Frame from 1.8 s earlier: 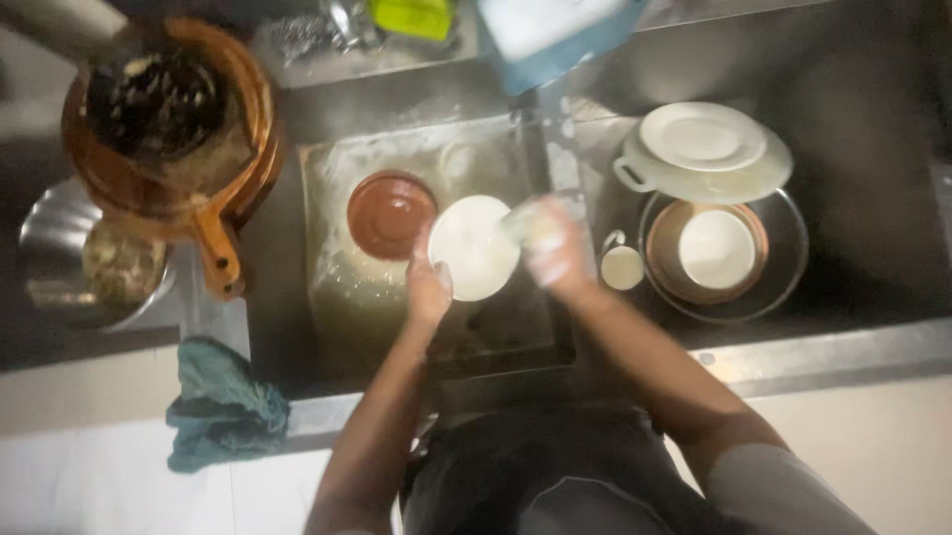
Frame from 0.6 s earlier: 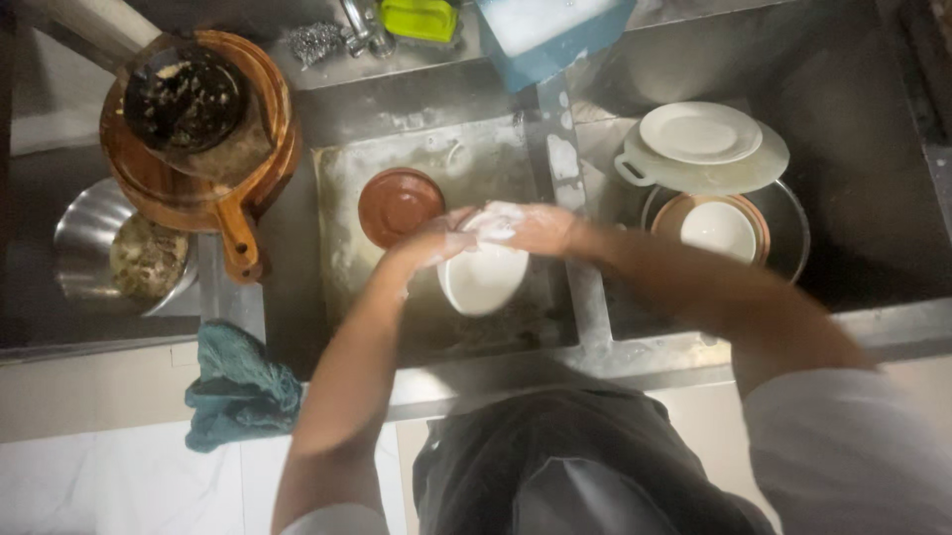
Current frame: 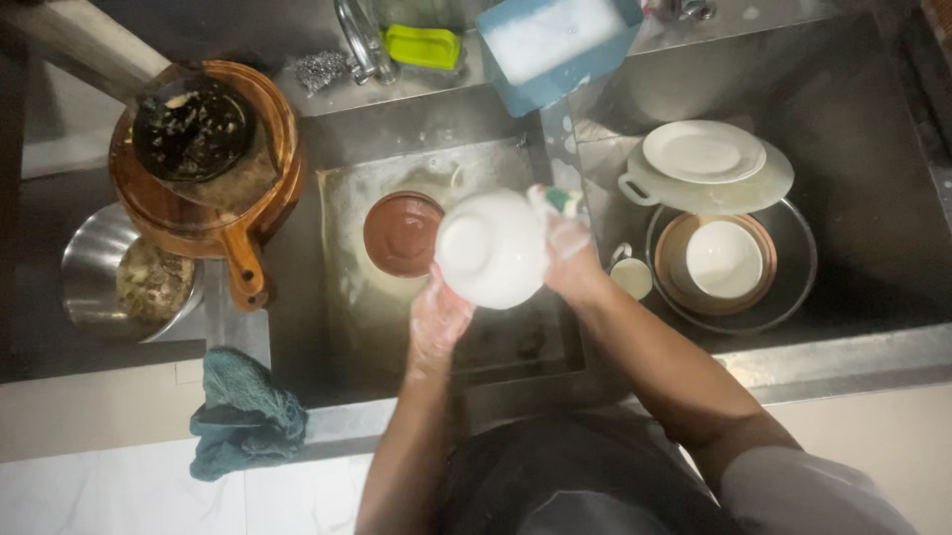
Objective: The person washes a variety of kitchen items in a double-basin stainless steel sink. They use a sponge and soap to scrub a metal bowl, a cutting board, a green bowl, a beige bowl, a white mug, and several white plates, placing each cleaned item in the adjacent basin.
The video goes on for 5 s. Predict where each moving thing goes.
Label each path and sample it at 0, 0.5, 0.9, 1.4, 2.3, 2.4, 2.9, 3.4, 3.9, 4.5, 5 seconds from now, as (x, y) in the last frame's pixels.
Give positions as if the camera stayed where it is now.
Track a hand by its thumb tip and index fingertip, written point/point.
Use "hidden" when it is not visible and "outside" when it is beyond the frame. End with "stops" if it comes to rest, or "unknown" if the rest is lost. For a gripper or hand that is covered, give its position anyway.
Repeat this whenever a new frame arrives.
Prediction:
yellow and green sponge: (558, 205) (494, 221) (560, 265) (509, 227) (542, 237) (500, 273) (513, 248) (658, 213) hidden hidden (620, 52)
small white bowl: (492, 250) (495, 274) (497, 272) (515, 282) (496, 235) (499, 238) (488, 261) (627, 166) (623, 246) hidden hidden
terracotta saucer: (405, 233) (405, 233) (405, 233) (405, 233) (405, 233) (405, 233) (405, 233) (405, 233) (408, 237) (395, 189) (409, 177)
left hand: (426, 254)/(458, 235) (485, 285)/(490, 253) (432, 262)/(450, 242) (488, 305)/(478, 286) (444, 281)/(462, 259) (445, 285)/(468, 268) (465, 268)/(444, 237) (444, 259)/(442, 252) (404, 266)/(388, 270) (366, 238)/(367, 247) (400, 267)/(360, 274)
right hand: (525, 213)/(508, 211) (488, 241)/(478, 217) (544, 228)/(518, 241) (497, 269)/(486, 235) (502, 255)/(501, 242) (481, 291)/(489, 277) (528, 282)/(504, 264) (627, 212)/(640, 194) (586, 231)/(593, 222) (600, 217)/(613, 210) (596, 41)/(610, 25)

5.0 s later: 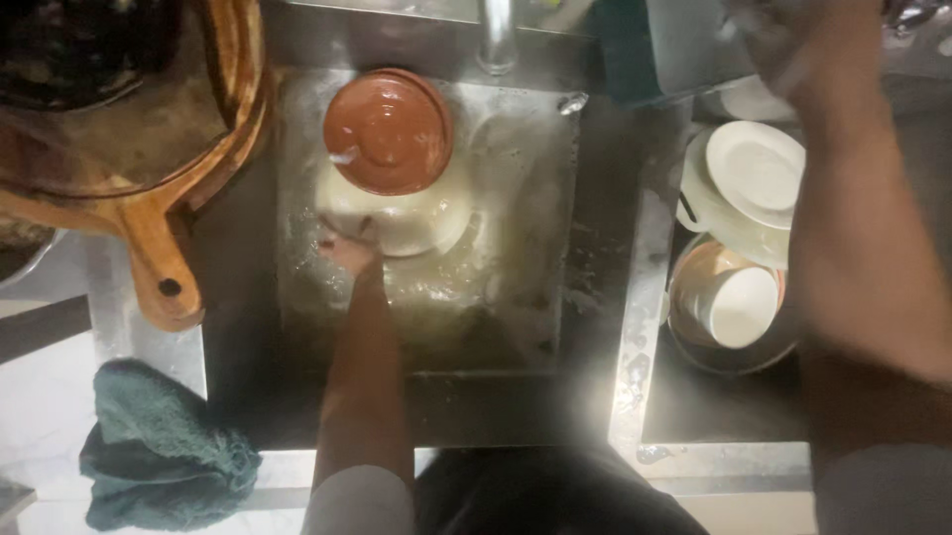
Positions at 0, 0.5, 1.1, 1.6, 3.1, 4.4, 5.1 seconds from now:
yellow and green sponge: (766, 37) (786, 30) (436, 303) (530, 332) (599, 367) (768, 222) (562, 230)
round white plate: (396, 208) (400, 207) (466, 283) (506, 281) (532, 275) (773, 174) (795, 200)
large round white plate: hidden (337, 196) (337, 196) (337, 196) (337, 196) (390, 223) (438, 258)
left hand: (371, 212)/(316, 210) (364, 209)/(344, 221) (380, 276)/(383, 256) (408, 274)/(414, 247) (460, 283)/(443, 248) (375, 252)/(350, 238) (353, 283)/(342, 256)
right hand: (745, 9)/outside outside (413, 344)/(410, 301) (502, 355)/(503, 321) (629, 348)/(585, 299) (796, 193)/(781, 207) (539, 244)/(592, 185)

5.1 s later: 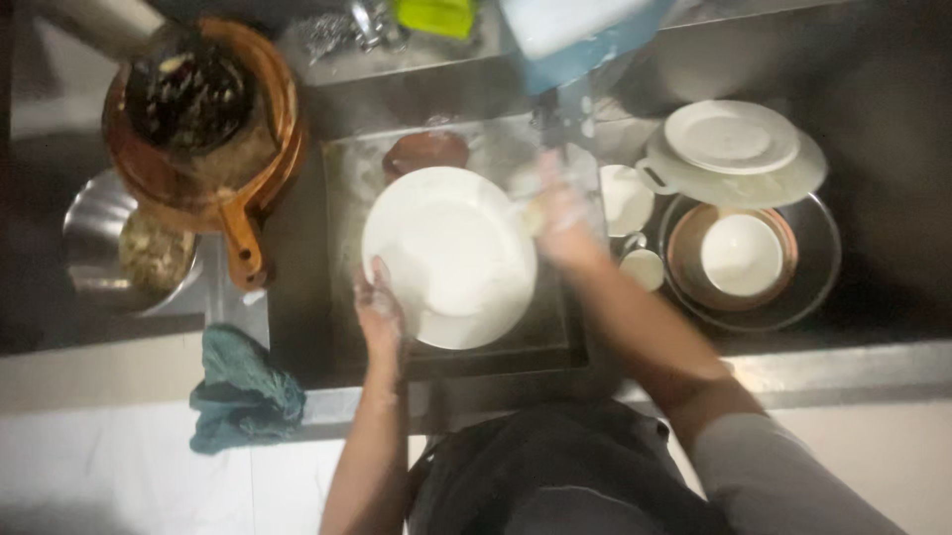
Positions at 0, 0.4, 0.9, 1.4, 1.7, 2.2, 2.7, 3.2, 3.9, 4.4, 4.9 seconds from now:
yellow and green sponge: (533, 205) (505, 211) (425, 242) (442, 158) (446, 167) (480, 243) (425, 294) (484, 299) (556, 306) (826, 237) (784, 192)
large round white plate: (449, 257) (469, 257) (505, 270) (478, 264) (478, 269) (422, 230) (408, 203) (469, 252) (463, 245) (787, 137) (751, 144)
left hand: (377, 272)/(372, 259) (399, 265)/(406, 257) (458, 286)/(443, 253) (445, 285)/(426, 252) (445, 287)/(432, 256) (386, 258)/(368, 237) (353, 261)/(337, 247) (397, 273)/(367, 253) (405, 274)/(397, 254) (389, 243)/(391, 243) (407, 297)/(405, 306)
right hand: (517, 220)/(547, 164) (479, 242)/(473, 210) (444, 220)/(436, 195) (424, 159)/(428, 145) (422, 160)/(429, 151) (465, 259)/(470, 235) (435, 296)/(425, 259) (483, 272)/(453, 255) (551, 267)/(530, 258) (855, 207)/(845, 186) (785, 158)/(787, 161)

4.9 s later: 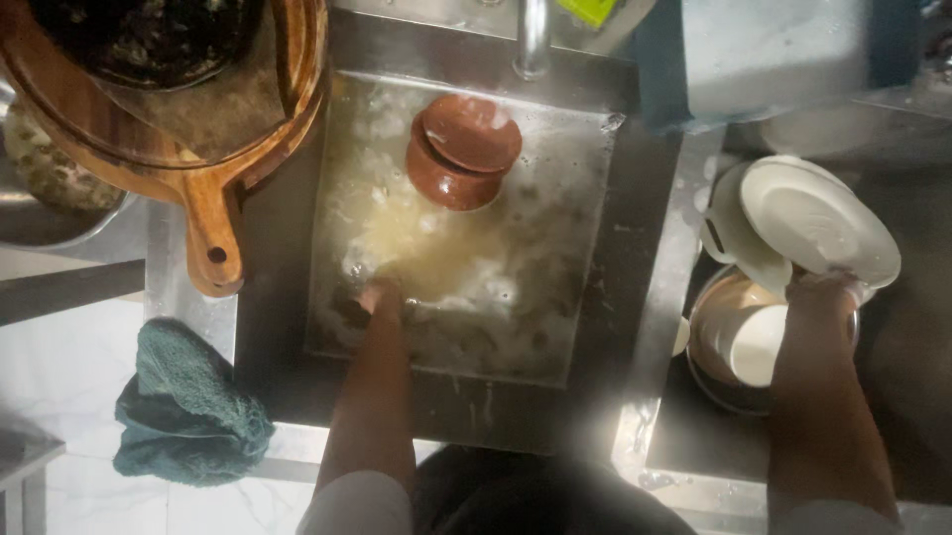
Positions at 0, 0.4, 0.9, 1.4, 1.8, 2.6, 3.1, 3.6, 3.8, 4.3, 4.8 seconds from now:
yellow and green sponge: (826, 281) (819, 269) (801, 12) (635, 120) (581, 197) (660, 263) (654, 360) (926, 331) (906, 313) (847, 268) (761, 222)
large round white plate: (820, 224) (814, 215) (786, 199) (786, 199) (786, 199) (786, 199) (786, 199) (786, 199) (786, 199) (786, 199) hidden
white rimmed plate: hidden (419, 244) (412, 250) (540, 231) (555, 289) (531, 292) (566, 285) (868, 247) (857, 249) (828, 217) (816, 216)
small white plate: hidden hidden hidden hidden hidden hidden hidden hidden hidden (397, 221) (436, 305)
left hand: (392, 270)/(387, 278) (391, 253)/(390, 249) (351, 262)/(333, 246) (446, 221)/(461, 204) (478, 263)/(484, 241) (460, 288)/(449, 251) (484, 267)/(472, 236) (387, 242)/(376, 244) (436, 256)/(425, 256) (421, 236)/(403, 225) (411, 255)/(379, 222)
right hand: (846, 251)/(840, 248) (832, 237)/(833, 240) (768, 46)/outside (622, 139)/(632, 95) (559, 228)/(554, 205) (631, 265)/(648, 237) (659, 337)/(690, 293) (947, 313)/(914, 283) (925, 281)/(912, 253) (879, 244)/(863, 242) (752, 217)/(757, 207)

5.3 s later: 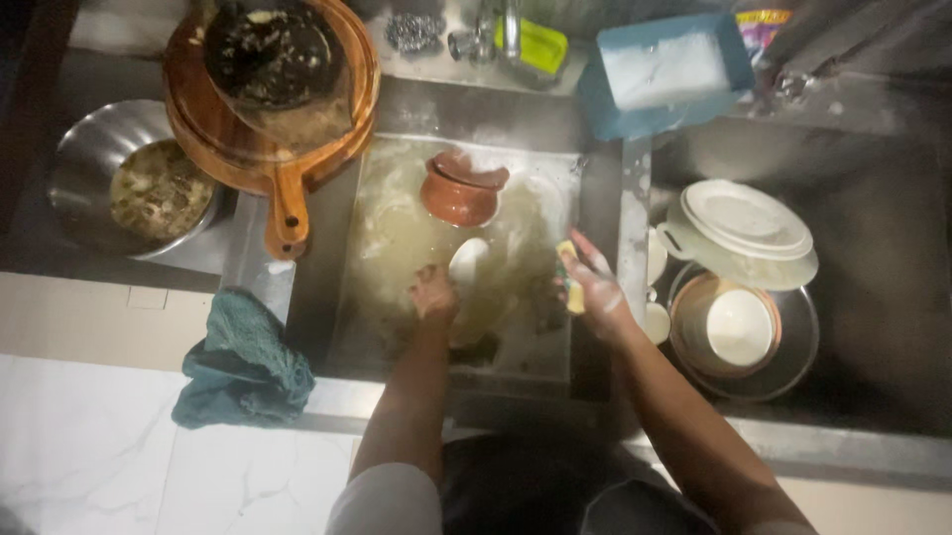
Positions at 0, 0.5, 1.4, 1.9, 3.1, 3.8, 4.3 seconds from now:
yellow and green sponge: (570, 276) (479, 271) (586, 260) hidden (841, 375) (672, 238) (529, 240)
small white plate: (467, 267) (509, 257) (511, 253) (542, 231) (797, 364) (779, 362) (779, 362)
small white plate: hidden hidden hidden hidden hidden (509, 256) (549, 271)
left hand: (455, 281)/(446, 262) (464, 255)/(467, 236) (468, 254)/(462, 226) (495, 245)/(485, 237) (436, 292)/(430, 295) (468, 244)/(487, 239) (493, 251)/(507, 243)
right hand: (567, 260)/(570, 238) (487, 295)/(493, 258) (568, 272)/(583, 246) (555, 290)/(578, 264) (829, 362)/(850, 382) (645, 242)/(659, 220) (532, 274)/(529, 249)

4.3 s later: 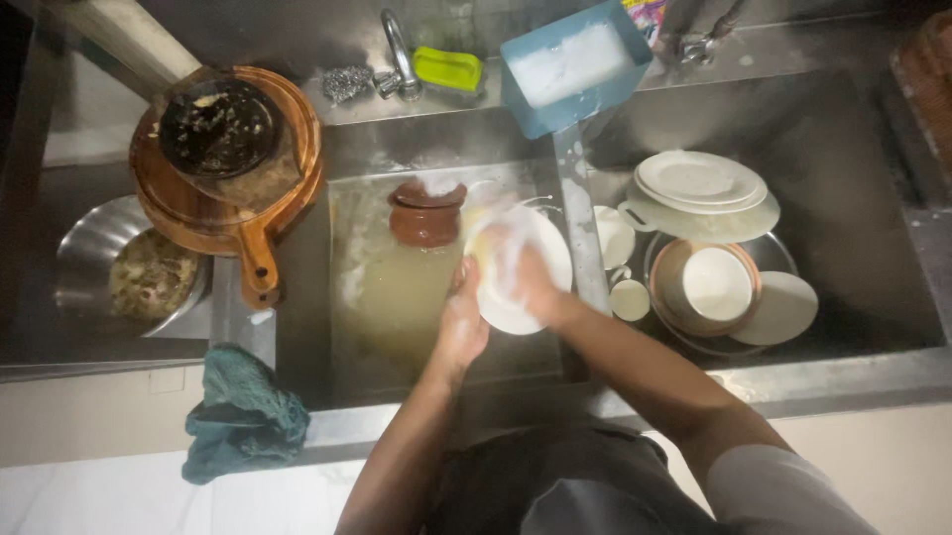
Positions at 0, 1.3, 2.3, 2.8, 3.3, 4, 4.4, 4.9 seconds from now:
yellow and green sponge: (491, 245) hidden (880, 312) (873, 311) (830, 193) (592, 58) (475, 164) (516, 178)
small white plate: (519, 270) (496, 251) (827, 288) (810, 300) (774, 275) stops
white oval platter: hidden hidden hidden hidden hidden (390, 306) (403, 259) (510, 258)
left hand: (458, 262)/(474, 252) (445, 270)/(446, 263) (406, 319)/(396, 333) (437, 342)/(426, 353) (393, 358)/(380, 365) (360, 315)/(340, 315) (338, 282)/(331, 273) (436, 274)/(442, 268)
right hand: (502, 276)/(492, 253) (471, 233)/(438, 239) (862, 283)/(865, 297) (851, 300)/(874, 314) (799, 191)/(831, 182) (604, 66)/(608, 52) (465, 183)/(468, 147) (493, 240)/(496, 202)

